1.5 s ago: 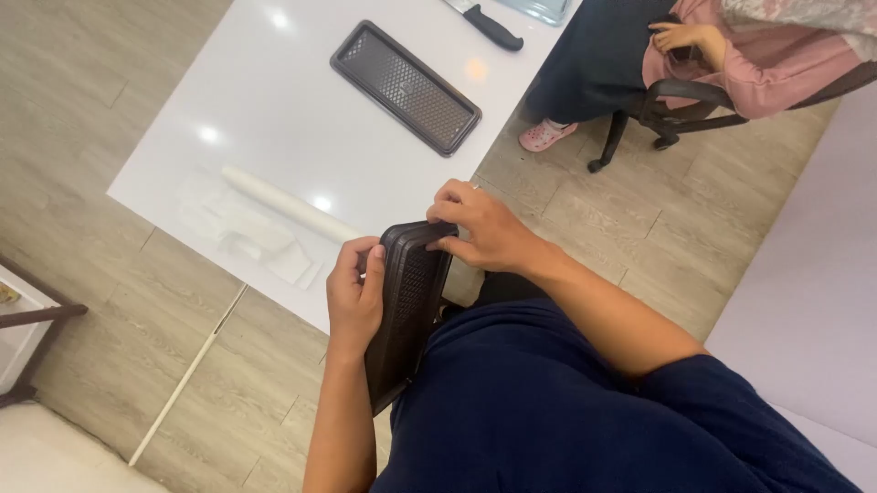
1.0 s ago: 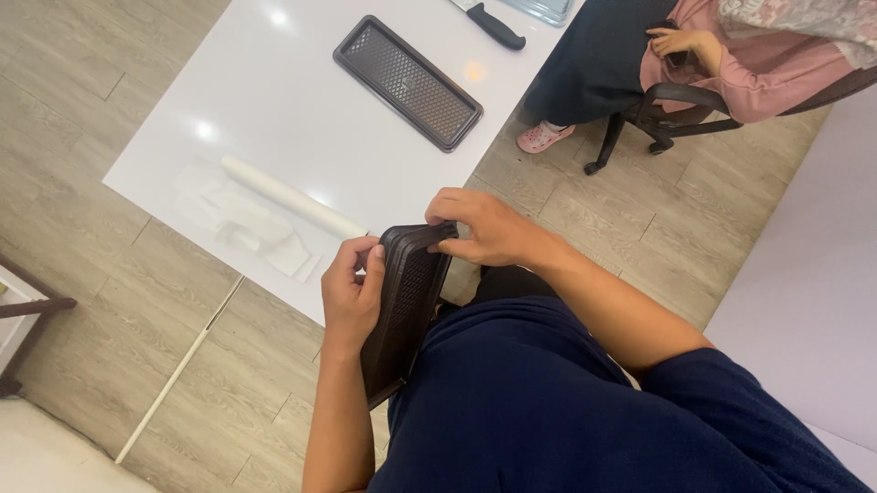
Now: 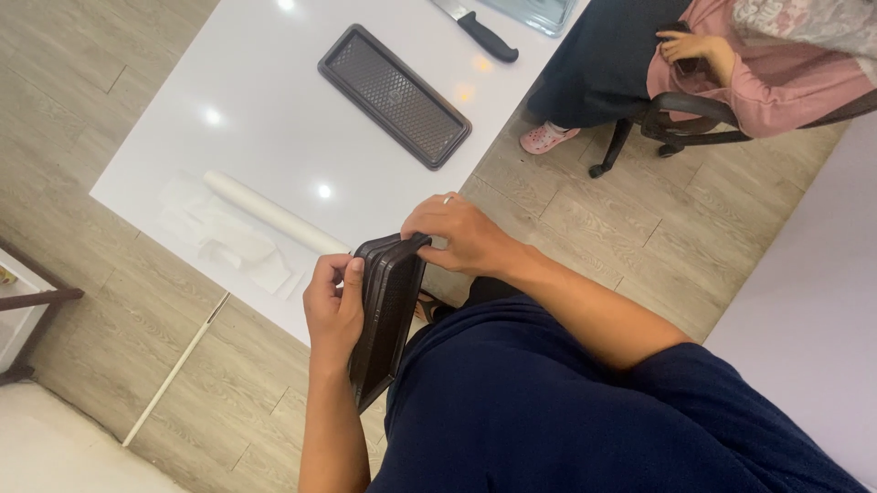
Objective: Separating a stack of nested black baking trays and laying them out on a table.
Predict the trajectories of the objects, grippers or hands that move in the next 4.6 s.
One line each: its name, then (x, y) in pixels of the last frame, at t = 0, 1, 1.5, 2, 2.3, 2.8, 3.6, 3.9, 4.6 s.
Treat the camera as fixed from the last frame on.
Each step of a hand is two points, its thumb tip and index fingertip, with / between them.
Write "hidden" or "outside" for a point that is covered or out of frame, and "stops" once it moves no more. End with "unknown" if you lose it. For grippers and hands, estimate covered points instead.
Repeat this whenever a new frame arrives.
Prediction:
stack of black baking trays: (392, 318) (501, 131) (380, 200) (300, 289) (329, 271) (331, 180) (351, 28) (372, 23) (368, 79)
black baking tray: (367, 315) (406, 202) (346, 227) (336, 239) (330, 216) (294, 152) (295, 73) (325, 72) (341, 137)
black baking tray: (374, 316) (411, 205) (353, 230) (342, 242) (337, 216) (301, 151) (302, 73) (331, 71) (345, 137)
left hand: (352, 261)/(357, 274) (411, 208)/(383, 212) (343, 241)/(344, 255) (316, 248)/(315, 244) (307, 244)/(315, 232) (311, 177)/(302, 162) (342, 112)/(352, 113) (361, 129)/(347, 121) (414, 179)/(401, 162)
right hand: (414, 247)/(402, 239) (456, 178)/(466, 161) (395, 211)/(402, 195) (405, 255)/(344, 217) (434, 232)/(415, 177) (375, 196)/(380, 176) (393, 71)/(389, 78) (394, 86)/(401, 80) (384, 88)/(394, 102)

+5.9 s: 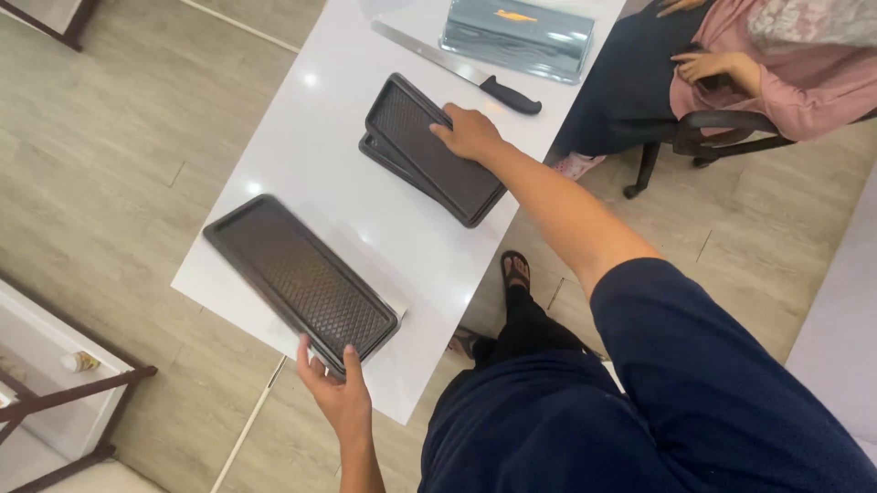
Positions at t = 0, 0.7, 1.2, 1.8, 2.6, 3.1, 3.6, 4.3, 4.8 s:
stack of black baking trays: (436, 148) (464, 145) stops
black baking tray: (300, 283) (412, 246) (412, 283) (392, 297) (354, 302) (362, 258) (392, 238) (386, 220) (424, 221)
black baking tray: (300, 283) (420, 244) (416, 281) (397, 295) (365, 297) (378, 251) (408, 235) (400, 215) (436, 219)
left hand: (345, 349)/(306, 337) (409, 321)/(390, 290) (418, 321)/(417, 323) (401, 331)/(400, 338) (394, 333)/(391, 346) (423, 320)/(410, 316) (407, 321)/(415, 324) (416, 314)/(407, 302) (430, 333)/(419, 295)
right hand: (432, 126)/(444, 118) (435, 297)/(438, 291) (429, 344)/(433, 343) (415, 351)/(417, 355) (429, 312)/(435, 314) (430, 277)/(431, 281) (436, 282)/(435, 290) (418, 276)/(417, 279) (445, 277)/(444, 281)

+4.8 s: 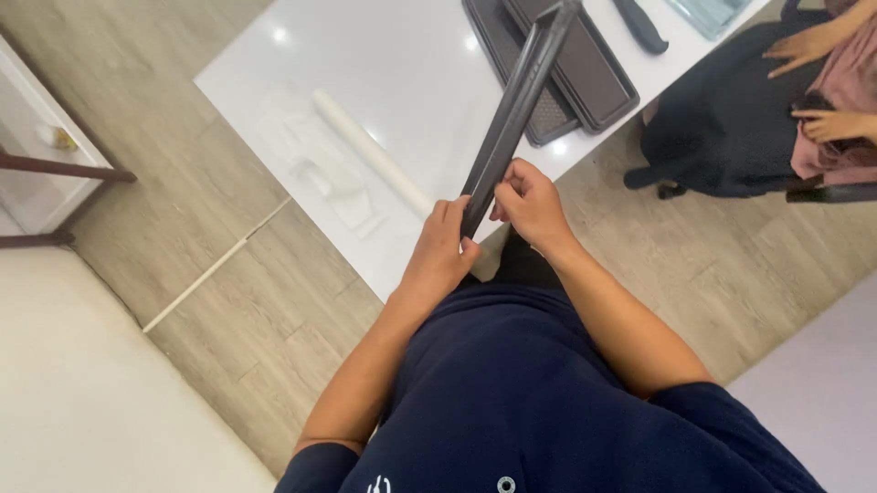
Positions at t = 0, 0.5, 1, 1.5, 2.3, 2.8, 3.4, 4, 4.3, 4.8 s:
black baking tray: (507, 120) (422, 94) (478, 89) (451, 108) (494, 114) (470, 105) (415, 125) (397, 85) (468, 125) (480, 142)
black baking tray: (521, 123) (438, 95) (495, 93) (464, 110) (516, 113) (487, 104) (495, 125) (456, 123) (518, 140) (532, 166)
left hand: (463, 237)/(467, 196) (460, 222)/(445, 193) (429, 216)/(429, 187) (426, 201)/(407, 172) (453, 196)/(459, 180) (447, 195)/(445, 183) (398, 179)/(387, 171) (442, 207)/(440, 180) (468, 252)/(480, 235) (479, 269)/(493, 249)
right hand: (499, 189)/(497, 193) (448, 208)/(454, 207) (453, 212)/(452, 210) (442, 199)/(446, 198) (540, 166)/(493, 208) (449, 209)/(472, 218) (509, 159)/(523, 181) (483, 184)/(514, 123) (502, 128)/(525, 89) (521, 101)/(551, 61)

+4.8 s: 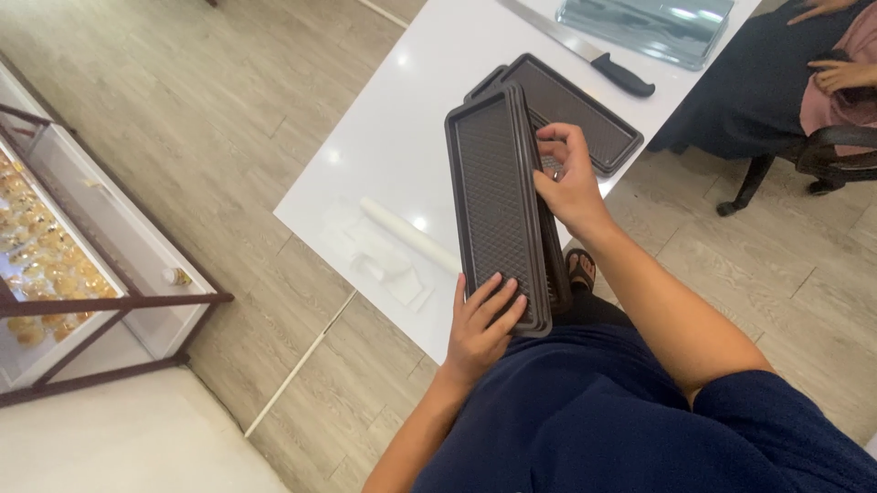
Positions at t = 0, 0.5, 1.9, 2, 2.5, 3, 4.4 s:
black baking tray: (495, 210) (499, 219) (392, 219) (397, 234) (392, 142) (389, 164) (385, 182)
black baking tray: (545, 219) (544, 233) (548, 194) (572, 188) (604, 129) (530, 122) (426, 145)
left hand: (519, 319)/(528, 298) (517, 322)/(531, 306) (422, 296)/(423, 269) (431, 301)/(429, 274) (433, 187)/(441, 165) (456, 221)/(445, 200) (499, 323)/(513, 308)
right hand: (523, 168)/(541, 132) (520, 169)/(519, 147) (594, 144)/(616, 96) (611, 133)/(645, 89) (617, 68)/(615, 55) (514, 64)/(508, 52) (546, 167)/(543, 139)

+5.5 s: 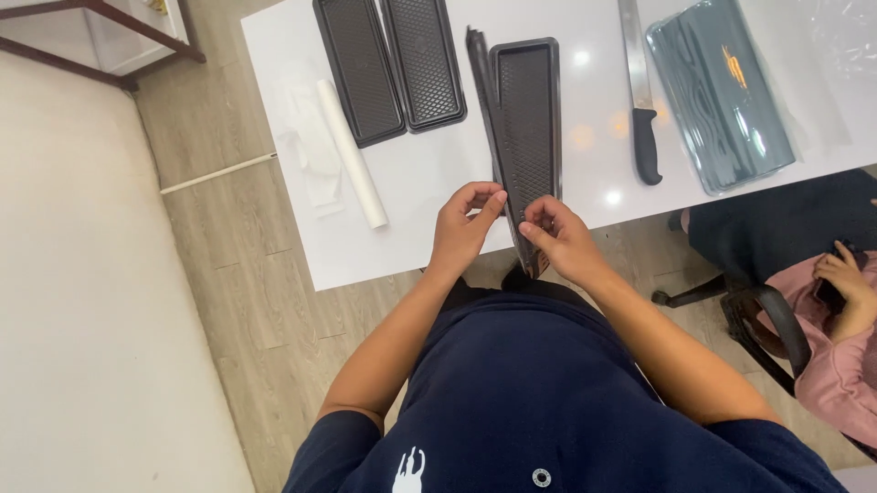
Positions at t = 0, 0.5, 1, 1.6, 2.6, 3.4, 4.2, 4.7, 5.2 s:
stack of black baking trays: (502, 153) (472, 184) (395, 195) (398, 208) (401, 187) (387, 214) (370, 226) (307, 273) (315, 247)
left hand: (503, 192)/(502, 189) (466, 226)/(462, 223) (381, 234)/(380, 234) (368, 249)/(364, 248) (380, 239)/(377, 221) (411, 179)/(420, 183) (378, 188)/(380, 189) (353, 220)/(357, 222) (336, 215)/(336, 213)
right hand: (522, 225)/(526, 224) (452, 239)/(454, 240) (400, 239)/(404, 257) (394, 220)/(401, 232) (398, 237)/(394, 249) (386, 232)/(384, 248) (377, 242)/(399, 227) (349, 238)/(341, 219) (344, 254)/(349, 245)

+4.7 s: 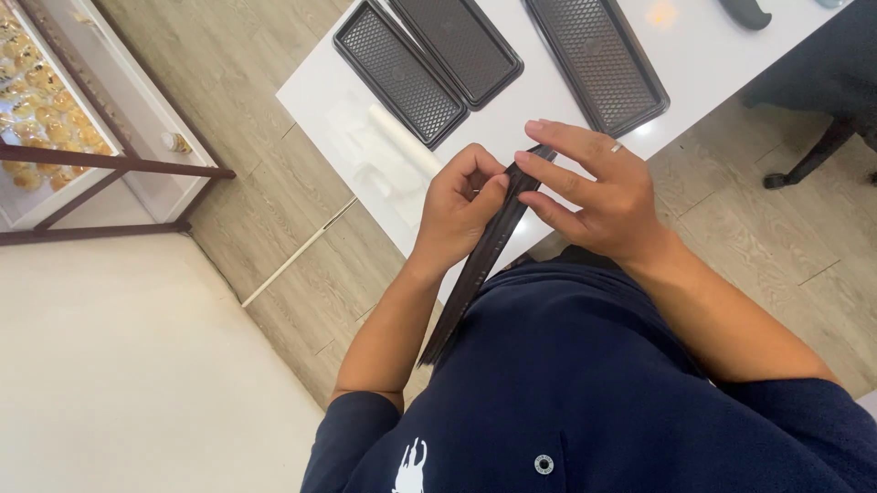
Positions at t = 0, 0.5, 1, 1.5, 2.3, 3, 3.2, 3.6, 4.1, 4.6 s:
stack of black baking trays: (482, 253) (478, 225) (493, 231) (490, 254) (482, 259) (478, 253) (478, 258) (501, 228) (500, 240) (500, 247)
left hand: (505, 178)/(507, 182) (485, 183)/(481, 183) (510, 193)/(503, 194) (521, 197)/(507, 211) (491, 184)/(491, 204) (459, 183)/(465, 201) (465, 192)/(471, 212) (522, 231)/(492, 230) (524, 226)/(503, 234) (505, 211)/(492, 221)
right hand: (520, 190)/(514, 164) (516, 214)/(520, 199) (520, 210)/(531, 193) (528, 188)/(529, 193) (554, 163)/(537, 160) (527, 194)/(535, 162) (519, 189)/(530, 174) (551, 176)/(551, 172) (558, 196)/(575, 189) (548, 211)/(568, 199)

